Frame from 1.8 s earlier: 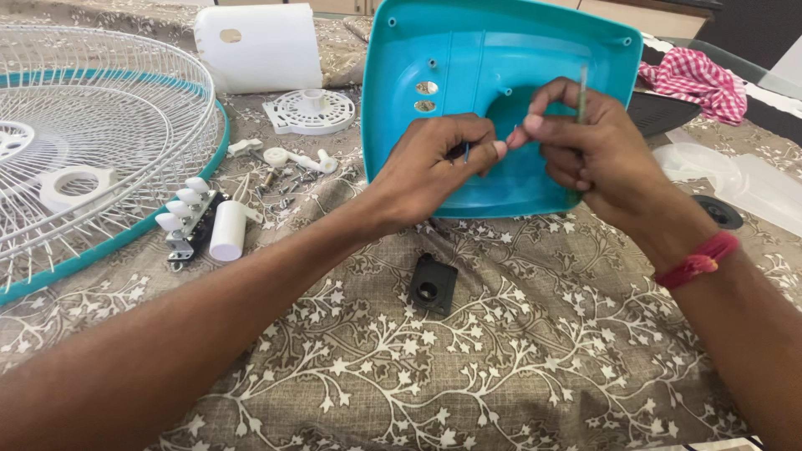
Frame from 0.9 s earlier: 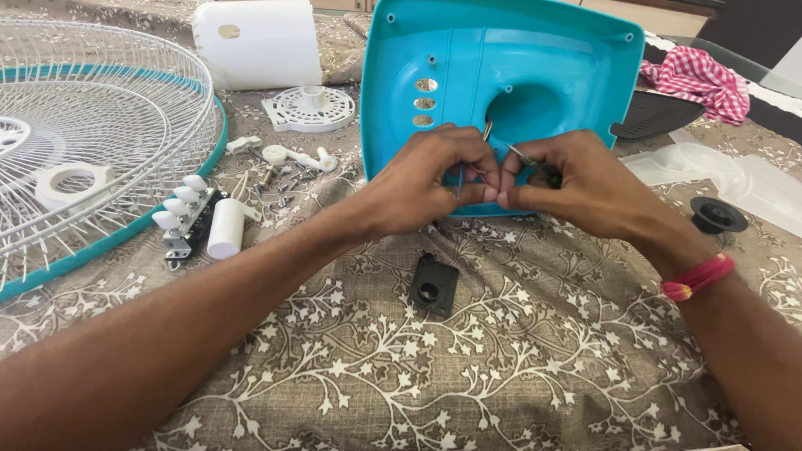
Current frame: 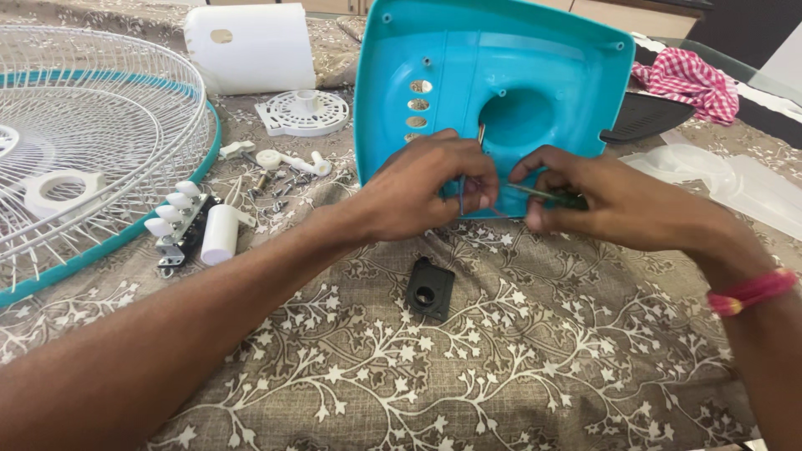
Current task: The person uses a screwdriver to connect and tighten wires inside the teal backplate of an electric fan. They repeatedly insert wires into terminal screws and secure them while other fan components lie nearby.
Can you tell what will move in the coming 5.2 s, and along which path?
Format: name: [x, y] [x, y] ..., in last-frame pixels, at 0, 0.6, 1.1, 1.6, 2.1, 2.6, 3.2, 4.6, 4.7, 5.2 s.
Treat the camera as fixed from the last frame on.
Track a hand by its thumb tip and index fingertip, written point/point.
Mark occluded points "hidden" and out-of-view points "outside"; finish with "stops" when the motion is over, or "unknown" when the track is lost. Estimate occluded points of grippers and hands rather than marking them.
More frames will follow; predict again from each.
green-handled screwdriver: [551, 197] [555, 162] [520, 164] [518, 165] [514, 164] [513, 163] [519, 171] [525, 178] [525, 177] [515, 183]
left hand: [484, 207]/[483, 199] [455, 218]/[468, 229] [446, 228]/[467, 230] [449, 227]/[468, 229] [444, 226]/[466, 224] [447, 228]/[463, 223] [446, 226]/[464, 228] [442, 229]/[462, 227] stops
right hand: [527, 223]/[516, 182] [544, 179]/[550, 147] [511, 155]/[515, 154] [499, 163]/[511, 158] [491, 166]/[512, 160] [480, 174]/[511, 163] [499, 182]/[507, 176] [507, 171]/[517, 172] [504, 173]/[517, 172] [486, 197]/[505, 188]

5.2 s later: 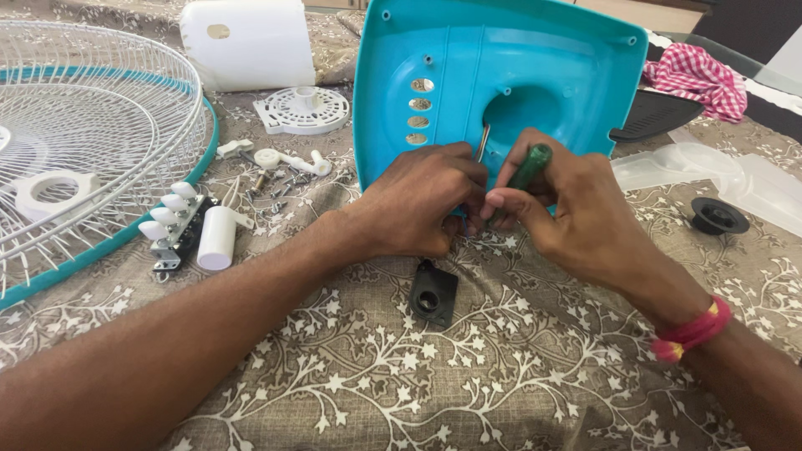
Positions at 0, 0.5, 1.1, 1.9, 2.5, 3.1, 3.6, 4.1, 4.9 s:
green-handled screwdriver: [519, 183] [541, 172] [529, 177] [522, 176] [541, 177] [542, 179] [538, 181] [536, 182] [521, 177]
bundle of thin colored wires: [482, 147] [481, 145] [482, 146] [484, 146] [483, 145] [484, 146] [484, 146] [485, 146] [474, 168]
left hand: [443, 233]/[462, 227] [445, 232]/[466, 228] [445, 232]/[466, 229] [452, 236]/[462, 229] [452, 236]/[465, 230] [453, 229]/[464, 230] [448, 238]/[458, 232] [450, 235]/[458, 230] [454, 184]/[482, 169]
right hand: [489, 197]/[508, 188] [528, 155]/[538, 163] [514, 172]/[524, 174] [494, 181]/[513, 178] [519, 169]/[532, 170] [519, 170]/[532, 170] [514, 175]/[526, 177] [513, 179]/[525, 181] [498, 176]/[511, 177]

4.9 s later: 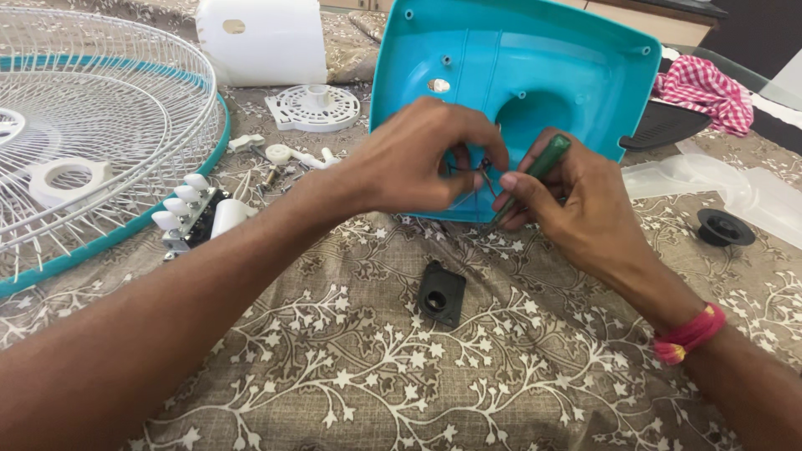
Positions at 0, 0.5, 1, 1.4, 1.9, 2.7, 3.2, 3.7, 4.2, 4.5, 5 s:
green-handled screwdriver: [531, 178] [572, 155] [603, 145] [549, 170] [535, 176] [535, 178] [534, 179] [520, 181] [523, 167] [535, 178] [529, 184]
bundle of thin colored wires: [485, 168] [492, 141] [490, 138] [493, 142] [491, 144] stops
left hand: [464, 183]/[492, 169] [457, 208]/[477, 209] [493, 198]/[496, 196] [462, 214]/[478, 212] [461, 222]/[474, 219] [454, 221]/[469, 219] [452, 223]/[468, 218] [461, 218]/[465, 211] [488, 221]/[483, 215] [486, 225]/[489, 219] [490, 230]/[491, 219]
right hand: [508, 177]/[521, 178] [565, 131]/[569, 142] [611, 110]/[616, 121] [535, 155]/[543, 164] [516, 173]/[528, 177] [510, 176]/[528, 178] [510, 177]/[525, 178] [496, 188]/[518, 183] [495, 179]/[513, 175] [578, 57]/[565, 71] outside/[652, 46]

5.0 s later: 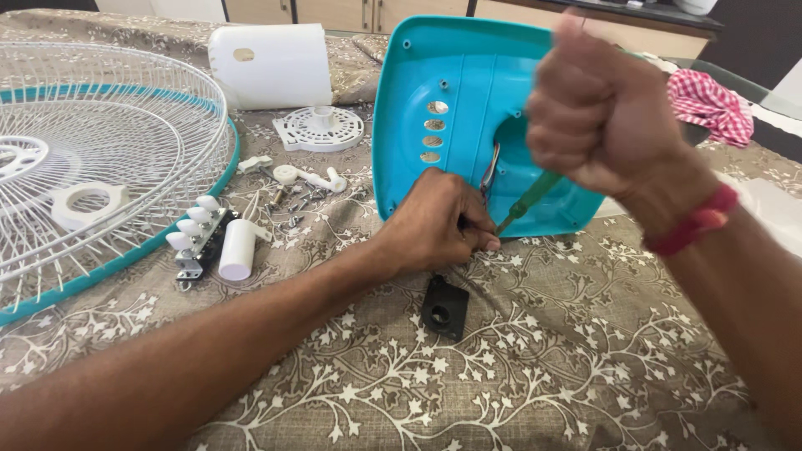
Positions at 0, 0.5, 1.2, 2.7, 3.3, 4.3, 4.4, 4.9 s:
green-handled screwdriver: [528, 202] [530, 199] [525, 185] [535, 274] stops
bundle of thin colored wires: [491, 169] [488, 169] [488, 168] [485, 148] [487, 151] [492, 157] stops
left hand: [491, 246]/[493, 235] [486, 245]/[491, 234] [490, 239]/[491, 229] [476, 186]/[472, 178] [486, 181]/[482, 177] [494, 182]/[485, 182] stops
right hand: [590, 18]/[639, 73] [542, 14]/[589, 87] [537, 196]/[524, 161] [514, 175]/[503, 194] [509, 175]/[501, 181] [499, 180]/[492, 162] [498, 179]/[493, 164] [501, 181]/[498, 171]

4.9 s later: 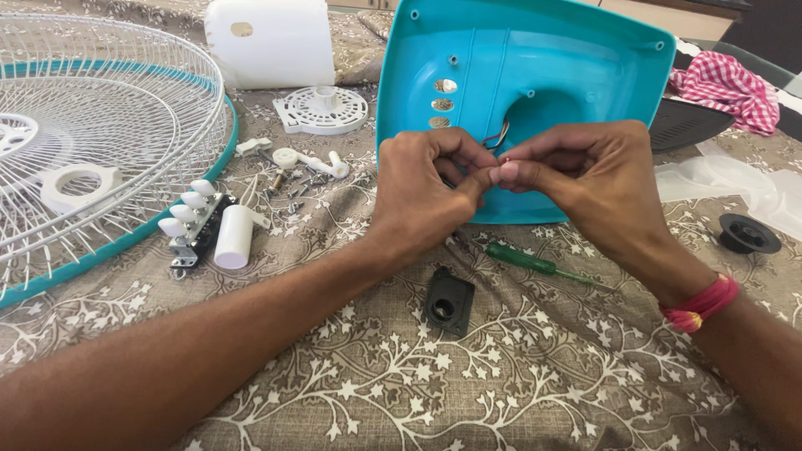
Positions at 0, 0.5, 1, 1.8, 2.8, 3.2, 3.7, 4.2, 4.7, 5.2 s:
left hand: [504, 171]/[493, 168] [498, 167]/[493, 162] [495, 160]/[497, 149] [495, 160]/[490, 152] [464, 157]/[478, 163] [483, 169]/[493, 153] [495, 165]/[493, 159] [494, 170]/[491, 165] [500, 176]/[496, 172] [520, 189]/[514, 167]
right hand: [511, 168]/[508, 157] [516, 163]/[511, 155] [523, 153]/[515, 153] [517, 161]/[507, 161] [533, 144]/[518, 159] [513, 160]/[508, 155] [515, 163]/[509, 169] [518, 164]/[512, 165] [513, 169]/[512, 165] [523, 161]/[508, 168]

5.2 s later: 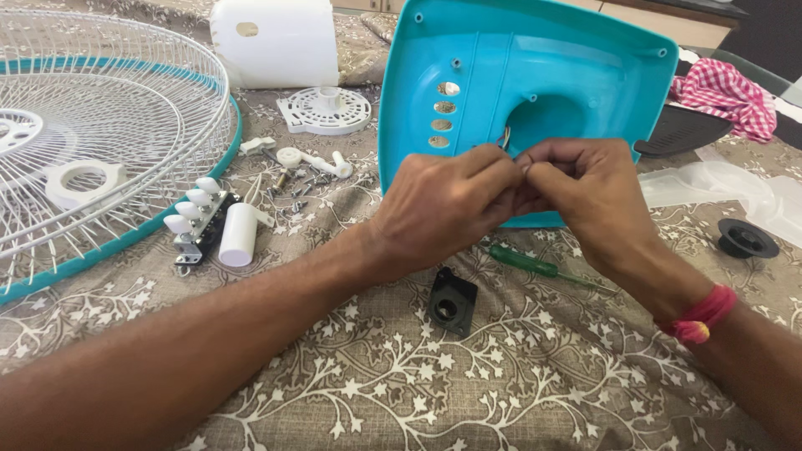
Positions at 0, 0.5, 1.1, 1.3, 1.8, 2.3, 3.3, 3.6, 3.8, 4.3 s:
left hand: [522, 194]/[516, 172] [510, 171]/[504, 163] [514, 181]/[500, 169] [517, 191]/[514, 165] [512, 174]/[506, 158] [490, 158]/[492, 154] [494, 214]/[496, 216] [480, 231]/[491, 225] [479, 231]/[480, 223] [493, 205]/[487, 205]
right hand: [525, 166]/[509, 173] [530, 162]/[518, 171] [523, 168]/[514, 169] [527, 167]/[512, 170] [531, 157]/[518, 164] [516, 168]/[511, 164] [508, 221]/[507, 235] [498, 251]/[491, 244] [500, 239]/[499, 238] [507, 220]/[501, 227]

